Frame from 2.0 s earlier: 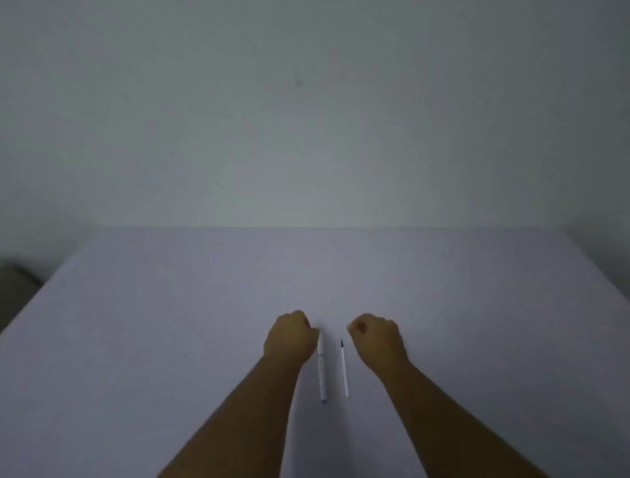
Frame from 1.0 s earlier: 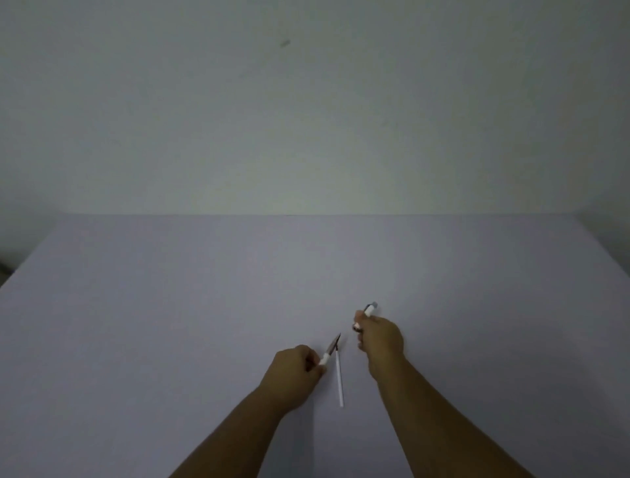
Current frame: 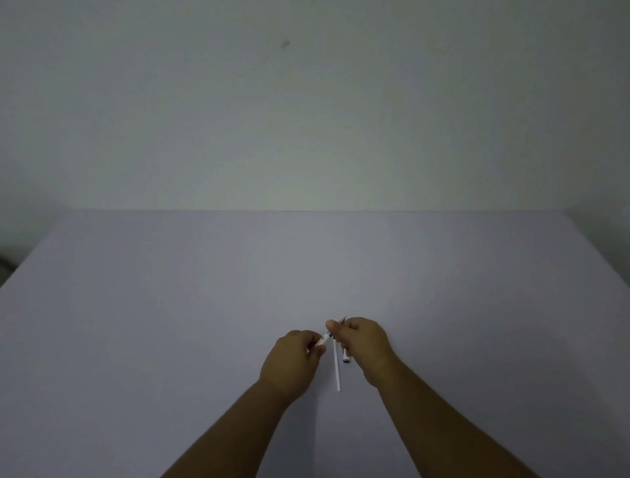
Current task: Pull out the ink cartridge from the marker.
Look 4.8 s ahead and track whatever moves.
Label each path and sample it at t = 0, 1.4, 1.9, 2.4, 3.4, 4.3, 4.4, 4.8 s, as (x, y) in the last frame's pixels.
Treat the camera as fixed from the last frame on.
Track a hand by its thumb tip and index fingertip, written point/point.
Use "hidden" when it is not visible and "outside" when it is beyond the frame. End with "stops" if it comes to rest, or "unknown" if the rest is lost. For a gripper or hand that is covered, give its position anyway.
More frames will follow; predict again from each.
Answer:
silver pen tip section: (335, 329) (336, 324) (334, 325) (333, 324) (369, 293) (362, 354) stops
clear ink cartridge with dark ink: hidden hidden hidden hidden (332, 315) (338, 311) (339, 311) (387, 298)
left hand: (322, 337)/(324, 335) (323, 328)/(323, 329) (320, 328)/(321, 329) (320, 329)/(319, 329) (314, 333)/(322, 324) (322, 335)/(329, 325) stops
right hand: (327, 321)/(333, 339) (336, 316)/(335, 313) (328, 316)/(332, 324) (331, 313)/(330, 318) (367, 289)/(370, 289) (361, 332)/(361, 337) (354, 314)/(350, 317) (380, 298)/(374, 303)

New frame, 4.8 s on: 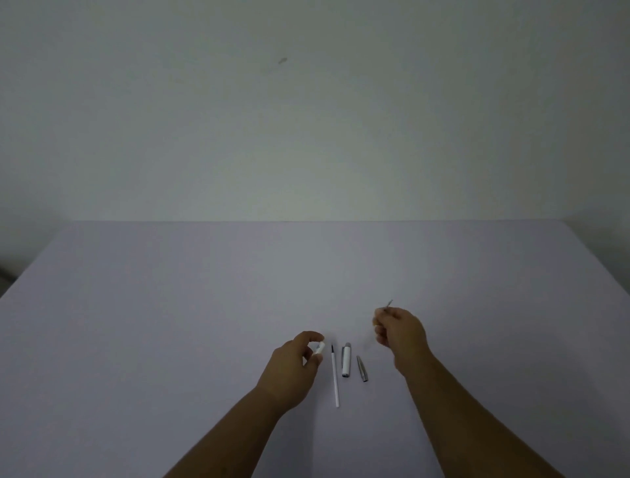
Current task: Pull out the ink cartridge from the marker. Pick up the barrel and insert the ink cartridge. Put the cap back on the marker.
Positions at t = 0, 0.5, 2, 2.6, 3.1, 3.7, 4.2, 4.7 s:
white pen barrel: (316, 351) (318, 359) (305, 360) (316, 354) (315, 355) (310, 361) (314, 358) (315, 352)
silver pen tip section: (362, 370) (362, 370) (362, 370) (362, 370) (362, 370) (357, 364) (350, 302) (327, 326)
clear ink cartridge with dark ink: (383, 313) (375, 367) stops
white ink cartridge with black tip: (335, 376) (335, 376) (329, 365) (331, 328) (328, 334) (321, 340) (325, 339) (320, 342)
left hand: (320, 349)/(325, 336) (320, 359)/(322, 358) (307, 361)/(305, 356) (318, 354)/(318, 347) (318, 357)/(320, 351) (315, 360)/(320, 340) (318, 358)/(324, 340) (319, 352)/(317, 334)
right hand: (377, 312)/(371, 316) (367, 354)/(377, 355) (337, 368)/(339, 369) (326, 335)/(323, 344) (347, 314)/(341, 327) (359, 355)/(367, 363) (351, 304)/(347, 301) (328, 325)/(324, 315)

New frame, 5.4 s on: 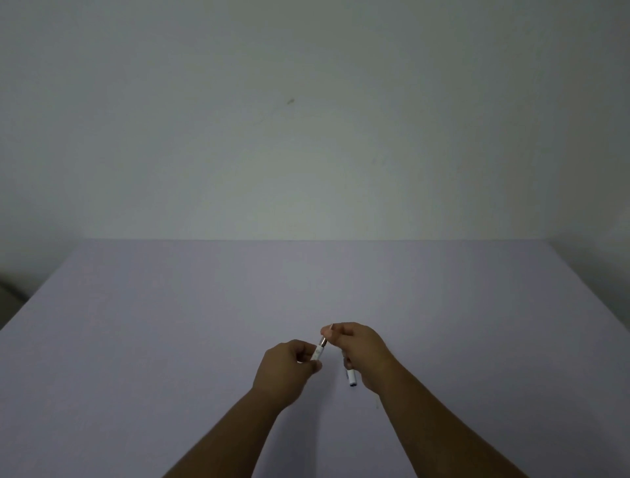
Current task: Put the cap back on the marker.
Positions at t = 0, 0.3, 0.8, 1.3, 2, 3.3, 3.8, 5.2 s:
white pen barrel: (316, 355) (325, 358) (332, 356) (333, 353) (334, 352) (315, 364) (314, 368) (325, 372)
white pen cap with clip: (350, 374) (350, 374) (350, 374) (350, 374) (350, 374) (350, 372) (346, 351) (334, 327)
silver pen tip section: (326, 338) (336, 340) (342, 341) (346, 337) (345, 337) (321, 330) (320, 334) hidden
left hand: (319, 356)/(317, 349) (328, 360)/(326, 352) (335, 356)/(332, 348) (337, 353)/(333, 344) (337, 353)/(334, 345) (324, 359)/(317, 355) (324, 363)/(318, 359) (335, 362)/(331, 360)
right hand: (322, 326)/(322, 334) (329, 331)/(328, 339) (332, 325)/(338, 340) (334, 325)/(342, 338) (334, 324)/(343, 337) (352, 353)/(352, 361) (343, 339)/(344, 354) (330, 325)/(327, 330)

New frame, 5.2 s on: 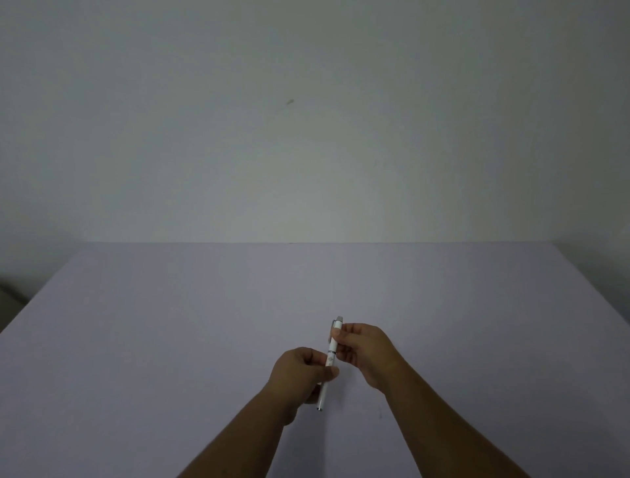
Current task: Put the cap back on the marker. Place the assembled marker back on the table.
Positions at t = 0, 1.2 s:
white pen barrel: (326, 380) (337, 394)
white pen cap with clip: (336, 334) (335, 357)
left hand: (336, 370)/(332, 368) (344, 382)/(333, 381)
right hand: (332, 332)/(328, 337) (363, 376)/(365, 382)

